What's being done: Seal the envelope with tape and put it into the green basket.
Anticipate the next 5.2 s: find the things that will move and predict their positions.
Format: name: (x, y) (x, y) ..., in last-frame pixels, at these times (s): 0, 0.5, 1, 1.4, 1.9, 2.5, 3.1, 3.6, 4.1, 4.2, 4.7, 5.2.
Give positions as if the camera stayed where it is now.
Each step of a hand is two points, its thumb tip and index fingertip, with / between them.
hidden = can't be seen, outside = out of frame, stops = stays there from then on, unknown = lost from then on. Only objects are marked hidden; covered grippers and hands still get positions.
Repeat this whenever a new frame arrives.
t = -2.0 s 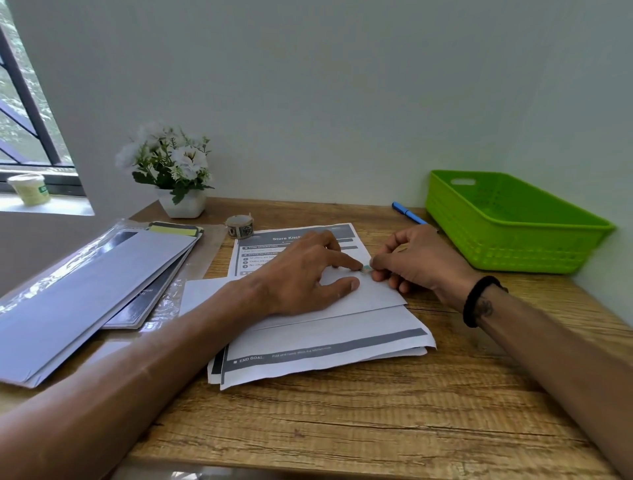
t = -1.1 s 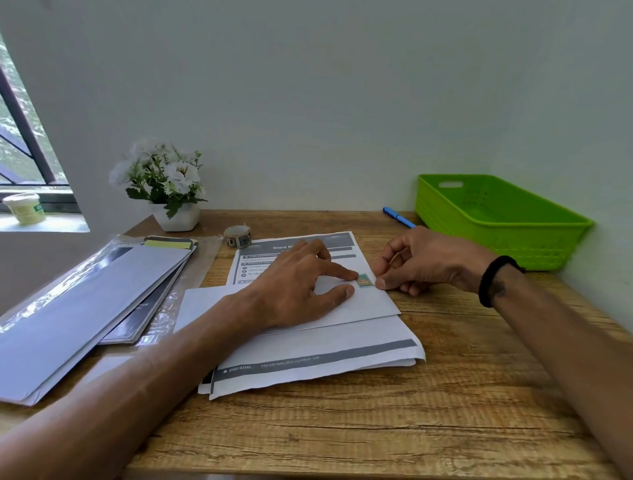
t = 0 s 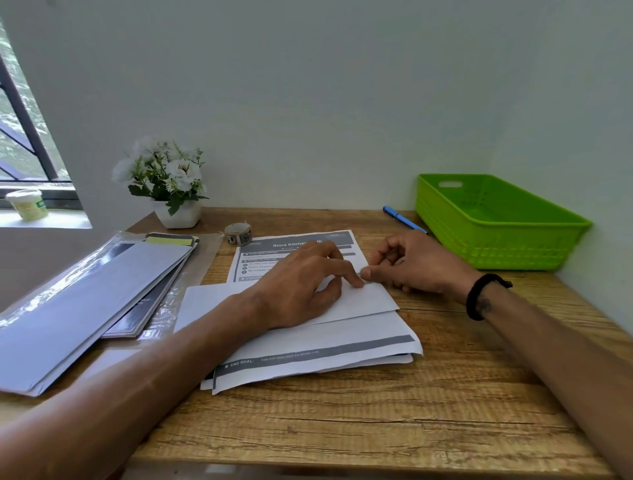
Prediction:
white envelope with stamp: (287, 305) (287, 305) (287, 305) (287, 305) (287, 305) (287, 304) (302, 285) (309, 235) (295, 203) (298, 200) (316, 208) (382, 213)
left hand: (342, 280)/(363, 279) (343, 275)/(359, 261) (341, 275)/(355, 266) (337, 270)/(355, 262) (338, 269)/(336, 261) (251, 233)/(221, 250) (254, 238)/(228, 246) (252, 193)/(245, 194) (257, 174)/(252, 173) (257, 172)/(254, 173) (269, 177)/(273, 206) (341, 268)/(345, 236)
right hand: (360, 269)/(370, 265) (363, 263)/(373, 264) (357, 273)/(370, 267) (357, 284)/(366, 271) (381, 284)/(373, 266) (368, 313)/(361, 277) (374, 299)/(368, 248) (381, 214)/(409, 239) (307, 229)/(308, 249) (288, 224)/(294, 246) (294, 253)/(298, 236) (410, 261)/(409, 232)

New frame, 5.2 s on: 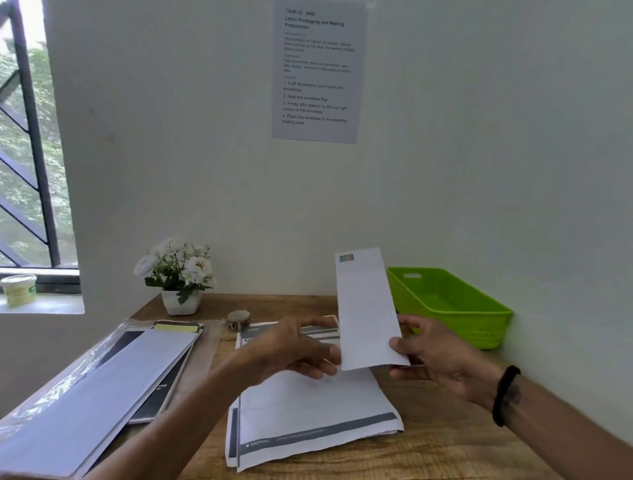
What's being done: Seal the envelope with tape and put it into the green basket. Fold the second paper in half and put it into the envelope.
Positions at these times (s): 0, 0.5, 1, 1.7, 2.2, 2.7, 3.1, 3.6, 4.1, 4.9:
white envelope with stamp: (367, 309) (472, 287) (481, 306) (453, 307) stops
printed sheet titled Store Kitchen Cloth: (307, 386) (307, 386) (307, 386) (307, 386) (307, 386) (307, 386) (337, 378) (342, 367) (347, 357) (340, 340)
left hand: (338, 351)/(338, 324) (460, 326)/(462, 311) (473, 303)/(469, 300) (355, 323)/(344, 313) (254, 318)/(238, 287) (263, 304)/(245, 311) (282, 315)/(272, 325) (280, 298)/(270, 294) (284, 295)/(275, 289) (285, 299)/(287, 295)
right hand: (388, 344)/(386, 320) (503, 311)/(491, 306) (504, 302)/(503, 303) (446, 289)/(457, 292) (329, 330)/(334, 317) (341, 332)/(344, 320) (354, 326)/(361, 300) (365, 308)/(367, 303) (372, 294)/(376, 291) (363, 298)/(368, 293)

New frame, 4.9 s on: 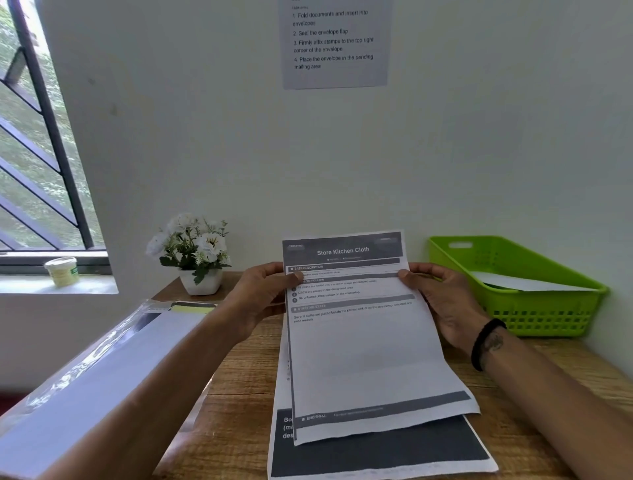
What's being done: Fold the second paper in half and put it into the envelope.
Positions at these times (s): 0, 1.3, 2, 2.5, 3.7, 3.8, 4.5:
printed sheet titled Store Kitchen Cloth: (361, 335) (364, 346) (360, 328) (341, 334) (339, 314) (338, 313) (350, 281)
left hand: (302, 277)/(305, 273) (292, 283)/(306, 280) (307, 286)/(308, 280) (300, 291)/(301, 279) (287, 286)/(297, 275) (284, 285)/(295, 273) (299, 275)/(305, 286)
right hand: (397, 275)/(403, 268) (410, 262)/(402, 272) (387, 284)/(394, 267) (383, 289)/(385, 273) (392, 274)/(383, 278) (379, 286)/(375, 282) (391, 285)/(396, 270)

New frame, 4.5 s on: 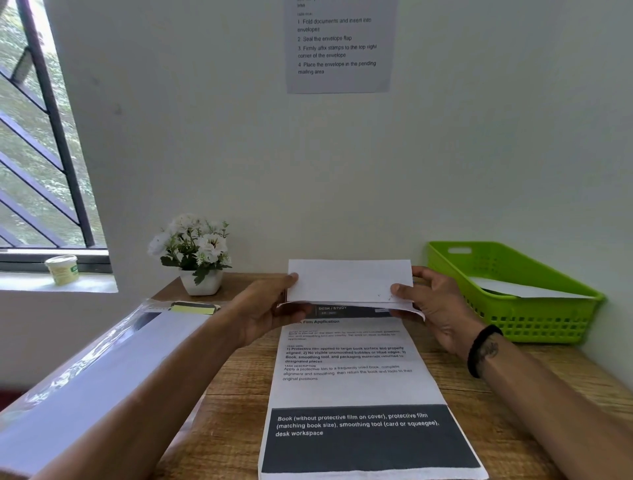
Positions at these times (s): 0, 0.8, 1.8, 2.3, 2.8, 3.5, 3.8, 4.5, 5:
printed sheet titled Store Kitchen Cloth: (350, 284) (349, 294) (343, 293) (340, 274) (317, 264) (343, 265) (341, 268) (343, 267) (368, 235)
white envelope with yellow flap strip: (104, 381) (104, 381) (104, 381) (104, 381) (104, 381) (104, 381) (104, 381) (156, 351) (217, 319)
left hand: (298, 277)/(304, 288) (306, 281)/(303, 259) (330, 282)/(328, 281) (278, 251)/(278, 249) (336, 290)/(343, 305) (242, 282)/(223, 290) (196, 327)/(161, 309) (163, 310)/(147, 291) (234, 232)/(240, 238)
right hand: (390, 289)/(395, 274) (389, 265)/(388, 279) (356, 291)/(355, 291) (401, 267)/(398, 271) (377, 273)/(379, 272) (378, 292)/(373, 287) (378, 296)/(374, 292) (380, 295)/(375, 292) (399, 273)/(395, 266)

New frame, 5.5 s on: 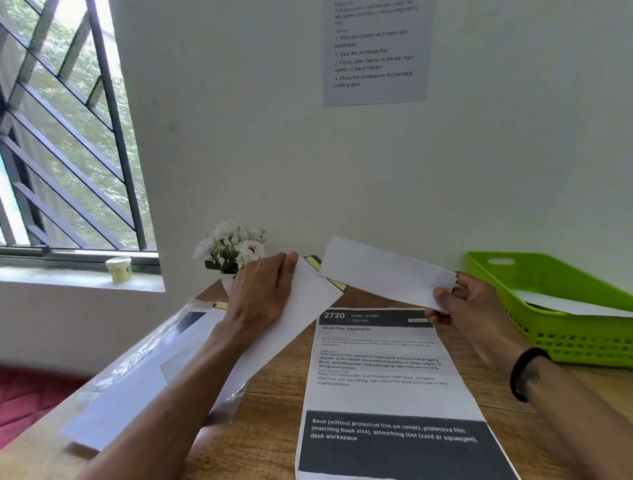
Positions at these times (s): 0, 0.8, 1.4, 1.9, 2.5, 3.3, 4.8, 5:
printed sheet titled Store Kitchen Cloth: (388, 274) (392, 273) (391, 278) (407, 268) (405, 277) (412, 251) (402, 283) (402, 290)
white envelope with yellow flap strip: (272, 332) (275, 332) (276, 337) (295, 386) (297, 409) (288, 344) (288, 376) (290, 379)
left hand: (293, 252)/(279, 283) (297, 256)/(281, 288) (301, 262)/(302, 271) (342, 322)/(344, 309) (337, 409)/(363, 361) (326, 285)/(322, 304) (364, 364)/(349, 295) (358, 380)/(354, 303)
right hand: (437, 291)/(429, 282) (441, 293)/(432, 288) (444, 294)/(432, 289) (456, 292)/(450, 278) (443, 298)/(445, 292) (443, 279)/(446, 268) (443, 292)/(444, 280) (445, 297)/(442, 286)

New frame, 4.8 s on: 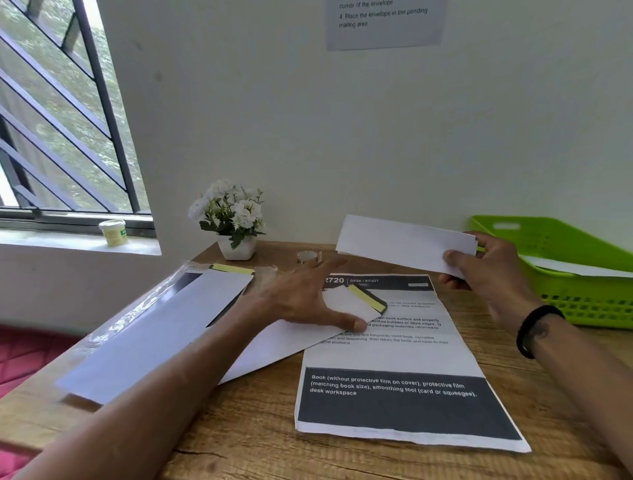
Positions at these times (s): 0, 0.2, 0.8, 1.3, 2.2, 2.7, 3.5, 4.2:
printed sheet titled Store Kitchen Cloth: (405, 244) (406, 251) (418, 252) (416, 258) (408, 274) (415, 276) (410, 287) (392, 264)
white envelope with yellow flap strip: (287, 335) (288, 337) (293, 332) (281, 309) (289, 328) (296, 326) (285, 338) (292, 322)
left hand: (364, 323)/(350, 256) (358, 338)/(355, 264) (345, 333)/(357, 263) (337, 306)/(337, 232) (326, 274)/(332, 259) (323, 262)/(346, 248) (341, 282)/(336, 296) (335, 249)/(337, 260)
right hand: (448, 254)/(449, 241) (450, 259)/(448, 247) (462, 258)/(461, 247) (460, 259)/(456, 256) (452, 268)/(443, 264) (453, 258)/(454, 267) (445, 265)/(445, 273) (437, 255)/(445, 249)

